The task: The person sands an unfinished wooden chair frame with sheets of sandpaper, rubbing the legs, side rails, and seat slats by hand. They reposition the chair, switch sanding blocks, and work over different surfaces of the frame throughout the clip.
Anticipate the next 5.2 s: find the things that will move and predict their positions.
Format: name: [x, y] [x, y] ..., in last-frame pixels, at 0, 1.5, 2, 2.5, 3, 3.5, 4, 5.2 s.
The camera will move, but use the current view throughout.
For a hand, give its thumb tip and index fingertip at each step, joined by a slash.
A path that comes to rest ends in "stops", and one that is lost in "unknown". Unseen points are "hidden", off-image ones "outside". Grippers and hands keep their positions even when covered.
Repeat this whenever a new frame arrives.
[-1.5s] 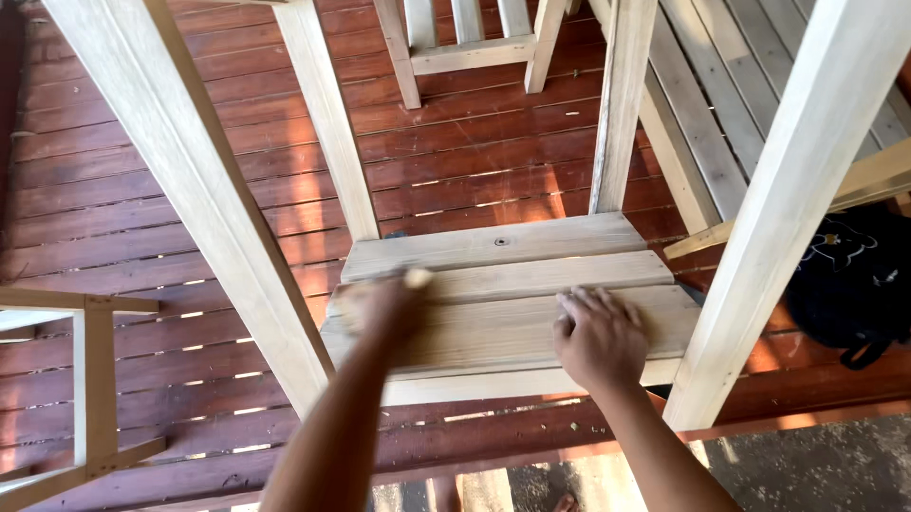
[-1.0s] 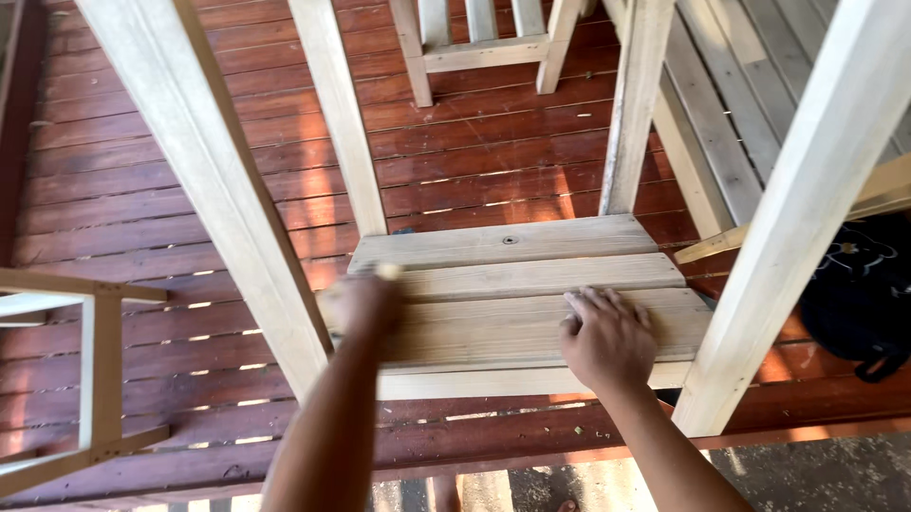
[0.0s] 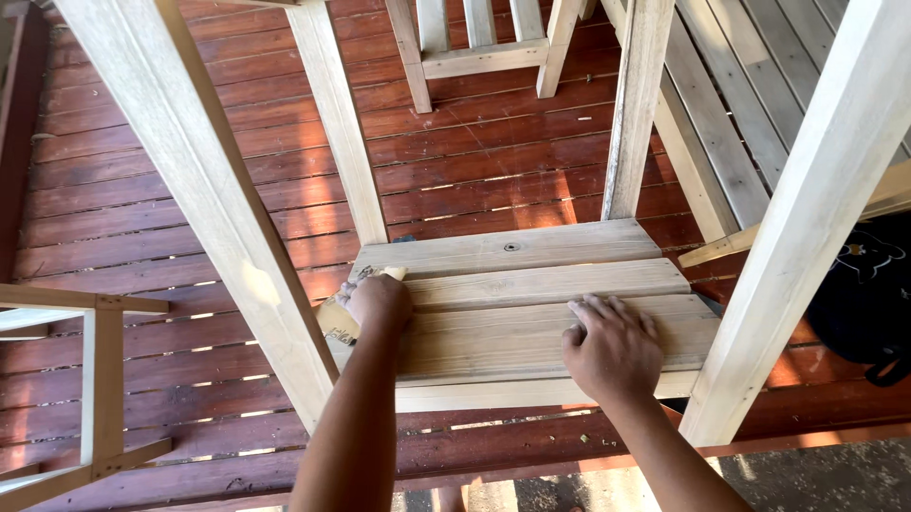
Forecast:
folded tan sandpaper sheet: [356, 303] [366, 309] [367, 311] [370, 306] [374, 304] [391, 305] [400, 302] [437, 302]
left hand: [392, 294]/[374, 288] [397, 298]/[379, 282] [391, 305]/[376, 288] [397, 302]/[395, 277] [407, 294]/[397, 267] [436, 301]/[432, 277] [439, 301]/[433, 280] [476, 315]/[480, 284]
right hand: [581, 325]/[578, 303] [582, 322]/[581, 300] [582, 320]/[579, 298] [555, 321]/[561, 291] [554, 323]/[561, 291] [554, 330]/[561, 297] [555, 333]/[563, 300] [559, 334]/[565, 306]

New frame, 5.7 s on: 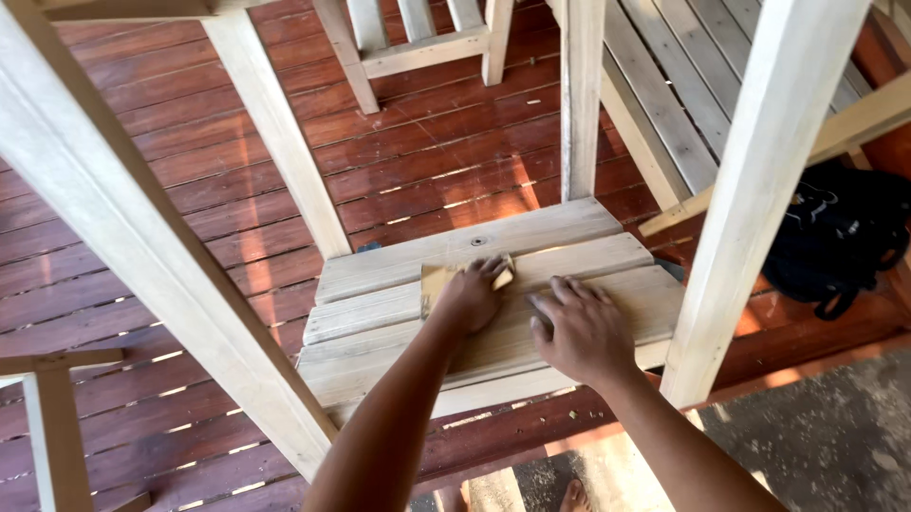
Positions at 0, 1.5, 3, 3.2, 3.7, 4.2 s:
folded tan sandpaper sheet: [460, 286] [486, 289] [510, 271] [553, 230] [568, 224] [551, 226]
left hand: [503, 297]/[508, 260] [515, 322]/[537, 290] [526, 286]/[533, 264] [582, 238]/[582, 220] [598, 239]/[596, 214] [569, 242]/[578, 216]
right hand: [537, 320]/[537, 293] [542, 327]/[544, 305] [578, 336]/[578, 321] [580, 337]/[579, 319] [577, 334]/[586, 307] [573, 314]/[575, 291]

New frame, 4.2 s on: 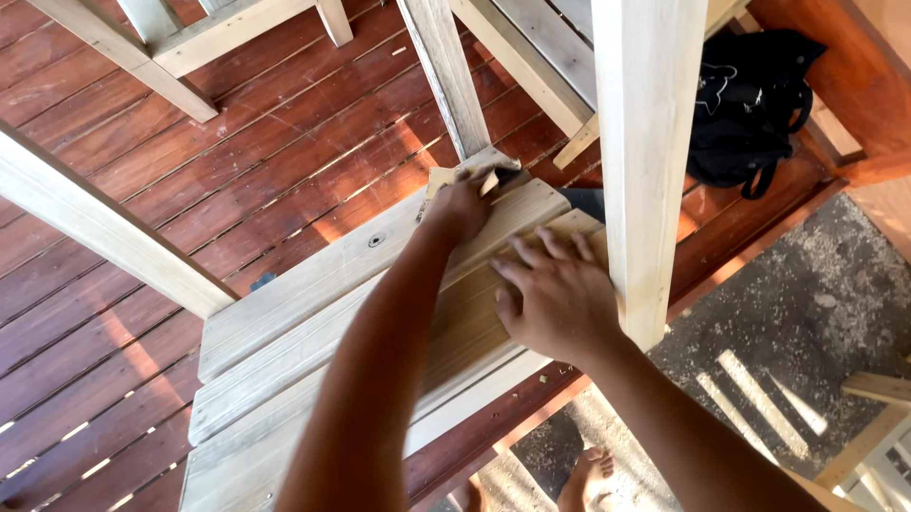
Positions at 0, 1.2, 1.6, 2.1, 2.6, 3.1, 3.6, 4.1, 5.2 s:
folded tan sandpaper sheet: [464, 186] [459, 207] [485, 183] [476, 183] [470, 201] [490, 187] [478, 198] [465, 208] [404, 247]
left hand: [487, 198]/[489, 167] [485, 231]/[492, 192] [512, 196]/[516, 170] [497, 202]/[505, 162] [506, 207]/[508, 173] [521, 202]/[526, 168] [507, 204]/[511, 172] [500, 214]/[509, 184] [424, 254]/[433, 220]
right hand: [505, 285]/[503, 256] [492, 220]/[522, 177] [502, 225]/[533, 179] [508, 225]/[527, 195] [506, 227]/[528, 197] [478, 249]/[536, 191] [472, 261]/[537, 195] [468, 264]/[533, 186] [490, 233]/[537, 187]

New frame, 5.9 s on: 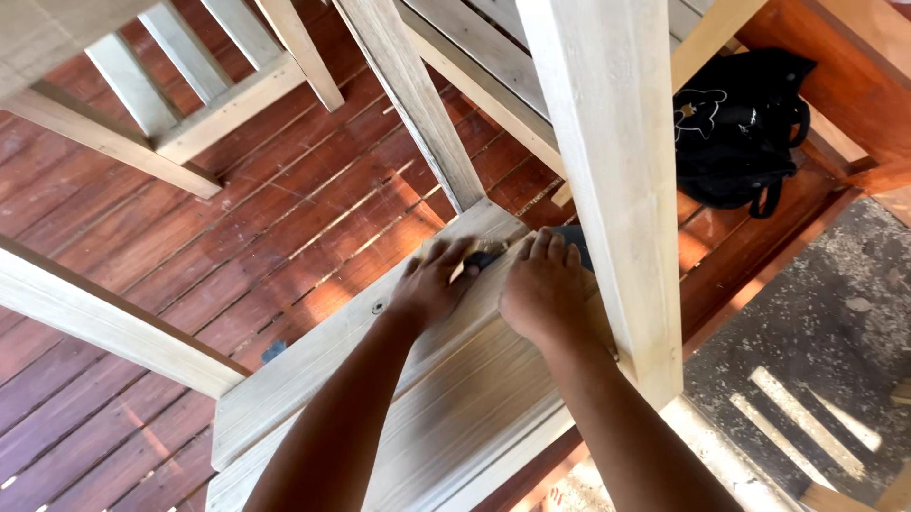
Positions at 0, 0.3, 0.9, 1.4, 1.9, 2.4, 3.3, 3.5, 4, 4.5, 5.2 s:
folded tan sandpaper sheet: [455, 263] [482, 242] [427, 289] [512, 220] [508, 224] [506, 223] [452, 257] [451, 263] [271, 418] [338, 346] [276, 392]
left hand: [478, 267]/[474, 236] [506, 259]/[495, 224] [449, 292]/[437, 257] [542, 229]/[521, 221] [528, 234]/[502, 207] [532, 235]/[513, 214] [482, 262]/[454, 231] [477, 268]/[454, 239] [309, 377]/[304, 375] [387, 334]/[379, 319] [311, 371]/[307, 382]
right hand: [519, 276]/[539, 234] [519, 276]/[537, 236] [526, 269]/[544, 230] [534, 263]/[547, 231] [533, 266]/[546, 237] [534, 266]/[546, 245] [523, 265]/[531, 234] [527, 260]/[531, 227] [504, 269]/[512, 236] [487, 274]/[495, 239] [476, 279]/[481, 243]

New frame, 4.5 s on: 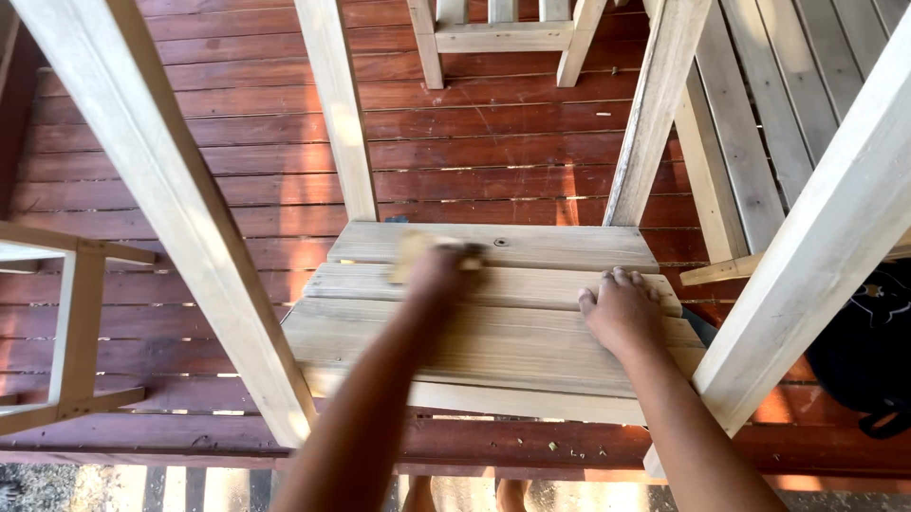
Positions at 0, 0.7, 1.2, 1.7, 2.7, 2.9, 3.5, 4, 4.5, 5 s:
folded tan sandpaper sheet: [431, 259] [370, 256] [374, 247] [358, 249] [400, 239] [489, 249] [437, 252] [529, 264] [414, 330] [264, 364]
left hand: [471, 277]/[472, 263] [403, 260]/[392, 266] [455, 255]/[448, 257] [416, 246]/[408, 243] [447, 239]/[442, 226] [521, 263]/[520, 252] [457, 261]/[459, 249] [576, 291]/[574, 262] [446, 386]/[461, 345] [317, 365]/[291, 332]
right hand: [583, 290]/[609, 270] [574, 286]/[595, 264] [556, 291]/[572, 264] [534, 290]/[550, 261] [540, 287]/[556, 262] [546, 286]/[555, 260] [546, 285]/[554, 259] [581, 332]/[586, 307] [553, 356]/[569, 313] [379, 321]/[380, 275]

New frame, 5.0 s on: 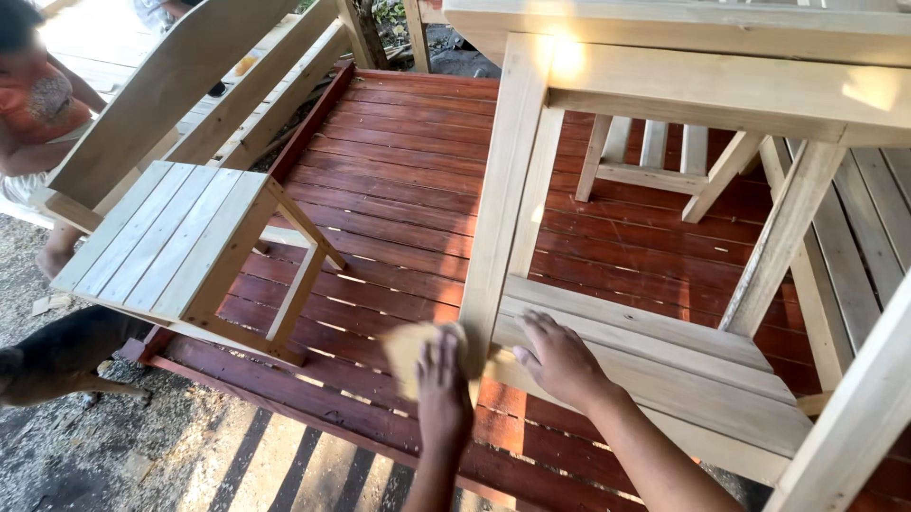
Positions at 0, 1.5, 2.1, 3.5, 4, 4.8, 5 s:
folded tan sandpaper sheet: [424, 356] [489, 147] [480, 233] [470, 283] [429, 385] [518, 356] [642, 404]
left hand: [459, 372]/[452, 337] [540, 174]/[526, 131] [521, 255]/[502, 219] [506, 317]/[502, 283] [481, 388]/[463, 356] [555, 335]/[521, 321] [700, 425]/[678, 388]
right hand: [519, 349]/[525, 316] [601, 191]/[615, 105] [579, 202]/[579, 122] [525, 381]/[503, 337] [559, 402]/[542, 349] [761, 442]/[822, 393] [753, 446]/[803, 395]

